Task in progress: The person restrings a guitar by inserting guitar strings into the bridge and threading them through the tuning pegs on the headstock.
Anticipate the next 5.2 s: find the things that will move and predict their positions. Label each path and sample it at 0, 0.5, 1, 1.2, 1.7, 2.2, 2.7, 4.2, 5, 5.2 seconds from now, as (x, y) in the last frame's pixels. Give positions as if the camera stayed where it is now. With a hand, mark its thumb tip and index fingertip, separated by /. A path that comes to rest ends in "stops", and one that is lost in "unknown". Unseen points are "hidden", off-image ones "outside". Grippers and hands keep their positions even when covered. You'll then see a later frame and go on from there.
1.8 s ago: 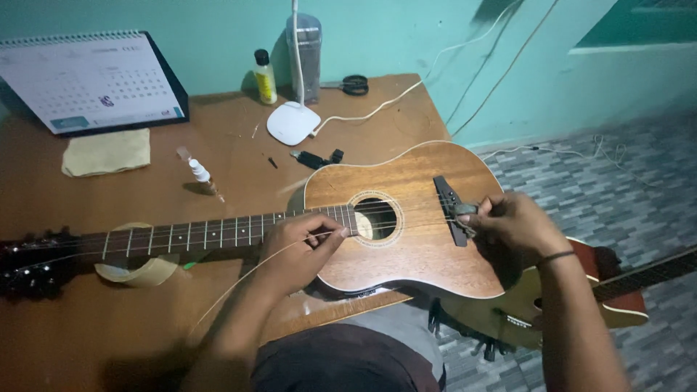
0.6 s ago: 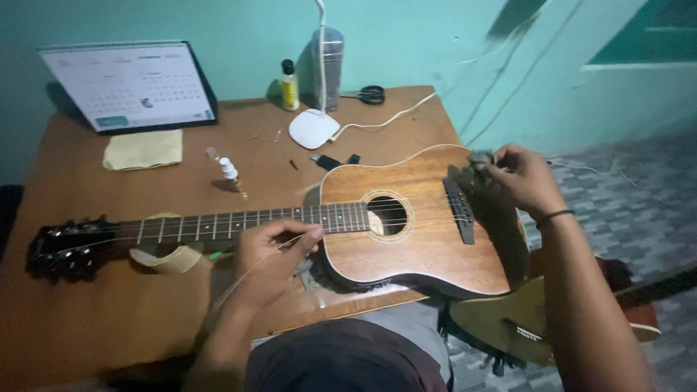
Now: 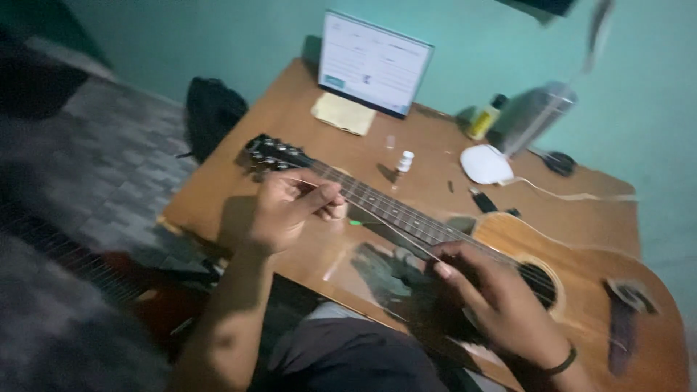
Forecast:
bronze guitar string: (376, 218) (296, 173) (279, 171) (280, 170) (284, 169) (289, 170) (288, 166) (286, 170) (292, 163) (293, 163)
left hand: (335, 188)/(339, 200) (288, 169)/(285, 168) (282, 167)/(281, 169) (278, 164)/(276, 164) (270, 161)/(277, 167) (270, 172)/(273, 165) (273, 174)/(277, 165) (278, 175)/(278, 170) (274, 172)/(268, 162) (278, 174)/(270, 165)
right hand: (442, 268)/(431, 262) (301, 179)/(307, 181) (274, 168)/(274, 167) (281, 167)/(276, 167) (293, 171)/(289, 171) (305, 178)/(302, 170) (300, 170)/(300, 166) (303, 171)/(294, 161) (303, 160)/(312, 169) (307, 155)/(320, 172)

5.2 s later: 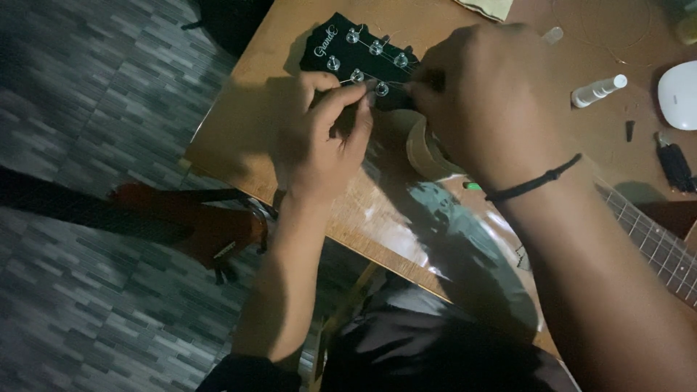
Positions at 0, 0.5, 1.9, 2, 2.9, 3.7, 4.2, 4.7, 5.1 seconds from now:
bronze guitar string: (396, 84) (393, 86) (386, 85) (387, 84) (405, 86) (382, 119) (414, 130) (412, 145) (426, 144)
left hand: (368, 105)/(357, 88) (373, 106)/(365, 84) (371, 109)/(361, 91) (371, 106)/(366, 89) (377, 104)/(371, 82) (380, 138)/(363, 109) (390, 128)/(389, 114) (387, 141)/(387, 129) (388, 139)/(393, 128)
right hand: (421, 67)/(444, 105) (410, 78)/(420, 78) (414, 83)/(423, 94) (400, 73)/(402, 81) (426, 81)/(432, 70) (391, 134)/(393, 114) (418, 135)/(410, 110) (404, 158)/(402, 152) (416, 159)/(408, 155)

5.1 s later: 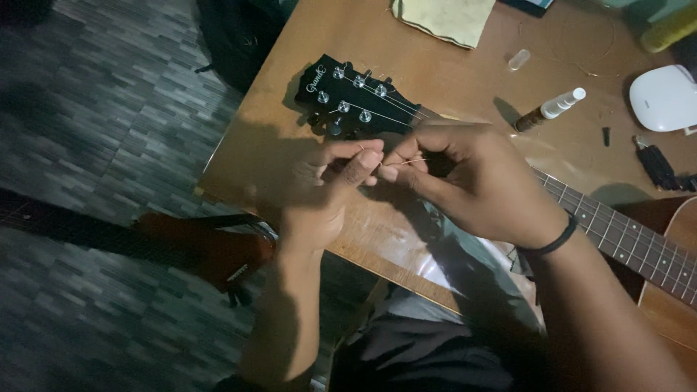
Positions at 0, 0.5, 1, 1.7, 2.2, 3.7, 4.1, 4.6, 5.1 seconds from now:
bronze guitar string: (401, 162) (402, 156) (414, 156) (407, 167) (370, 110) (373, 114) (371, 113) (372, 114) (365, 116)
left hand: (369, 160)/(374, 151) (367, 158)/(371, 152) (380, 161)/(379, 152) (362, 165)/(369, 158) (348, 129)/(346, 114) (360, 127)/(358, 117) stops
right hand: (390, 175)/(384, 172) (392, 170)/(382, 167) (396, 164)/(385, 159) (375, 176)/(367, 158) (399, 102)/(416, 128) (406, 125)/(418, 141) (392, 113)/(410, 139) (387, 109)/(393, 121) (379, 104)/(377, 115)

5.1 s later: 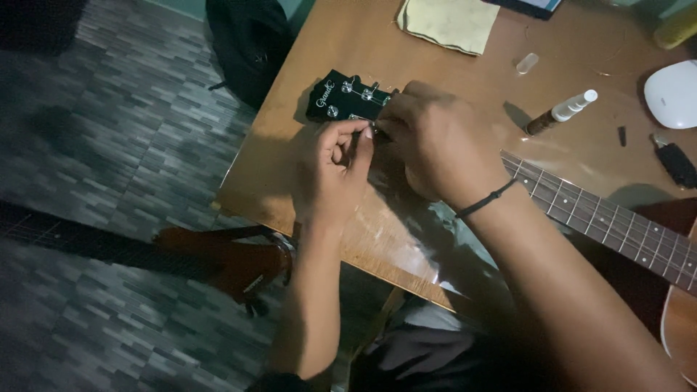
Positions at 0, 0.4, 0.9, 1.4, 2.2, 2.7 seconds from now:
bronze guitar string: (375, 126) (378, 123) (396, 124) (531, 175) (638, 223) (629, 229)
left hand: (368, 140)/(366, 126) (363, 133)/(365, 127) (365, 132)/(369, 126) (363, 140)/(353, 135) (649, 228)/(610, 190) (643, 227)/(607, 187)
right hand: (389, 115)/(387, 125) (396, 143)/(389, 128) (425, 162)/(413, 115) (553, 245)/(576, 202) outside outside

